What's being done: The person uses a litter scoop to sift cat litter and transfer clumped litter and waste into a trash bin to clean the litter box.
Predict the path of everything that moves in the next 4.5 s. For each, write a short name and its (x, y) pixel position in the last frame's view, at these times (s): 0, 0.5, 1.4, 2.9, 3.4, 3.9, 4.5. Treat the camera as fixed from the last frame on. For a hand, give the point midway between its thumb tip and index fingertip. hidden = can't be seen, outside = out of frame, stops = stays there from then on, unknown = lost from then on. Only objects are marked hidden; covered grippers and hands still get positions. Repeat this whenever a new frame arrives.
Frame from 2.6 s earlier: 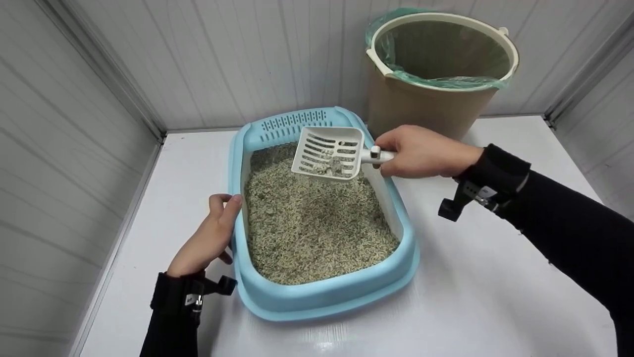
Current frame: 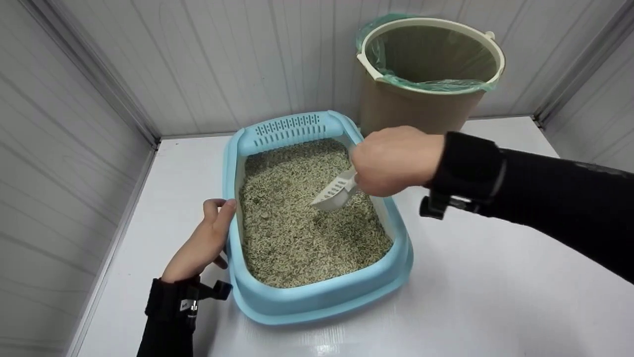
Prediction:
white slotted litter scoop: (335, 193) (342, 202) (328, 172) (326, 168) (318, 163) (309, 157) hidden
right hand: (369, 177) (345, 185) (335, 198) (333, 188) unknown

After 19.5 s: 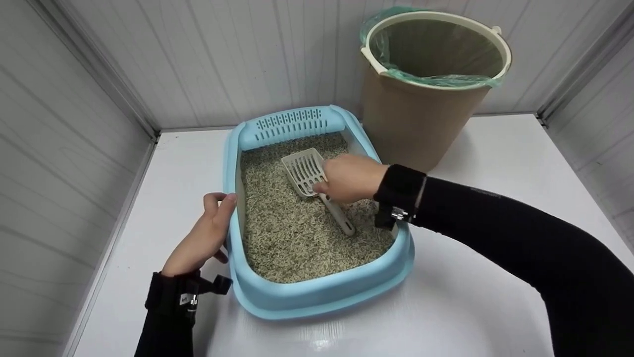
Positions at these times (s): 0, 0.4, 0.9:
right hand: (322, 188) (365, 147) unknown

